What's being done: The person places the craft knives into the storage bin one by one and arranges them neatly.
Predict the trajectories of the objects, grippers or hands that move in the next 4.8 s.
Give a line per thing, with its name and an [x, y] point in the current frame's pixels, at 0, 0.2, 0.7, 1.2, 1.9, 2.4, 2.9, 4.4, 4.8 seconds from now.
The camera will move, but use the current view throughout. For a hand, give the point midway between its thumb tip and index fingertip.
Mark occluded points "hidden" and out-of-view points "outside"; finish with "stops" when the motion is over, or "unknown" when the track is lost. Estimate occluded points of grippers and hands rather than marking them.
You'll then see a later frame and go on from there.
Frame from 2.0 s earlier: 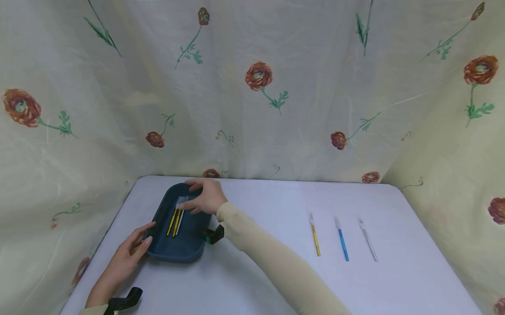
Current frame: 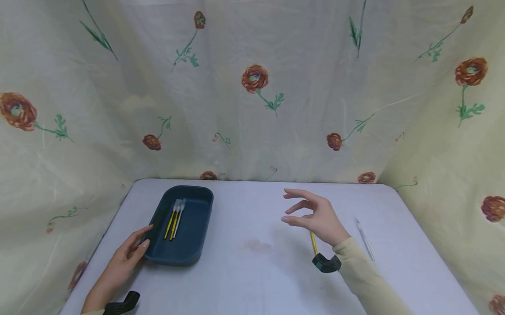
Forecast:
yellow craft knife: [313, 239] [313, 239] [313, 239] [313, 239] [313, 235] [312, 235] [313, 235] [300, 232] [294, 225]
right hand: [287, 202] [297, 203] [312, 210] [312, 216] [307, 221] [306, 221] [307, 220] [299, 213] [292, 207]

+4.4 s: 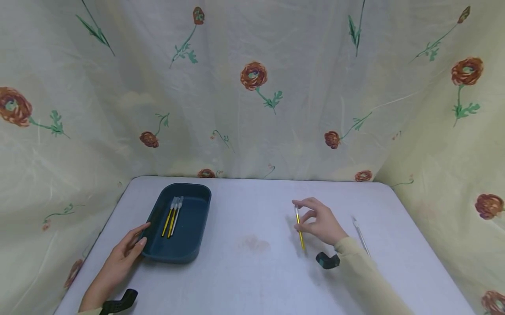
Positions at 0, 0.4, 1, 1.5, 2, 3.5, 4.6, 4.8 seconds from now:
yellow craft knife: [300, 229] [292, 222] [278, 217] [254, 210] [229, 203] [176, 214] [164, 223] [161, 223]
right hand: [297, 211] [290, 205] [277, 200] [255, 195] [231, 189] [188, 197] [177, 203] [176, 203]

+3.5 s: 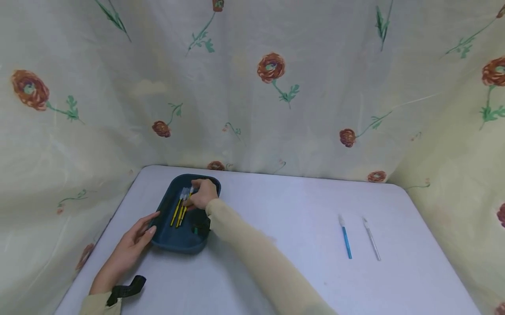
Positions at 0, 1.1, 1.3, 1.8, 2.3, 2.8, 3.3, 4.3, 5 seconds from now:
yellow craft knife: [186, 206] [173, 214] stops
right hand: [198, 190] [186, 194] [186, 195] [184, 189] [193, 179] [213, 171] [240, 176] [314, 199] [344, 211]

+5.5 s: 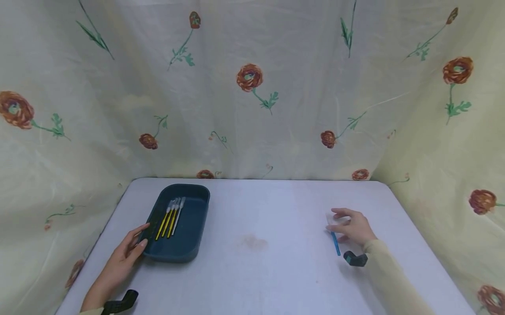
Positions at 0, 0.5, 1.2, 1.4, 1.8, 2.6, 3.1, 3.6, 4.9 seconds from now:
blue craft knife: [334, 235] [333, 236] [333, 236] [333, 236] [333, 235] [334, 235] [334, 236] [319, 228] [247, 206]
right hand: [329, 215] [328, 218] [327, 218] [326, 219] [326, 219] [328, 219] [328, 219] [315, 208] [252, 188]

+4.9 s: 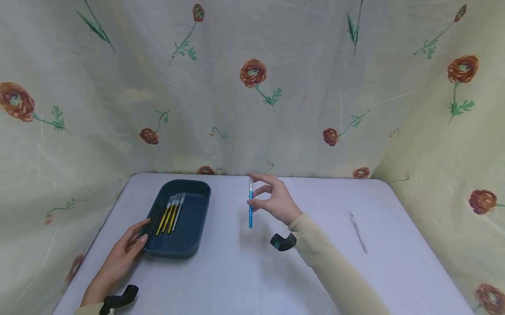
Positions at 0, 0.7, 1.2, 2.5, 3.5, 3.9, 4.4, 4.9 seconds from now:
blue craft knife: [251, 205] [217, 197] [195, 198] [169, 213] [168, 217] [167, 218] [171, 216] [171, 216]
silver craft knife: [178, 213] [178, 213] [178, 213] hidden hidden hidden [178, 221] [188, 217]
right hand: [254, 186] [226, 179] [206, 181] [182, 194] [181, 195] [181, 195] [183, 191] [185, 181]

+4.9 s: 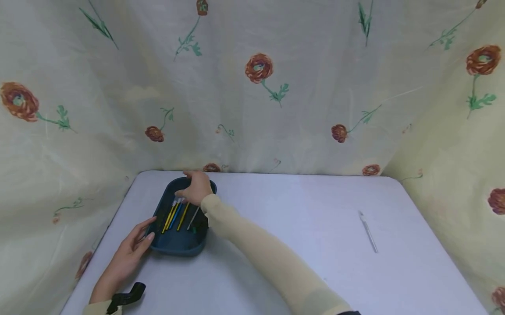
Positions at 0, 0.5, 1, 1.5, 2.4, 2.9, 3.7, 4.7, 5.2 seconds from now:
right hand: [191, 180] [208, 175] [244, 180] [286, 193] [352, 205] [365, 211] [361, 216] stops

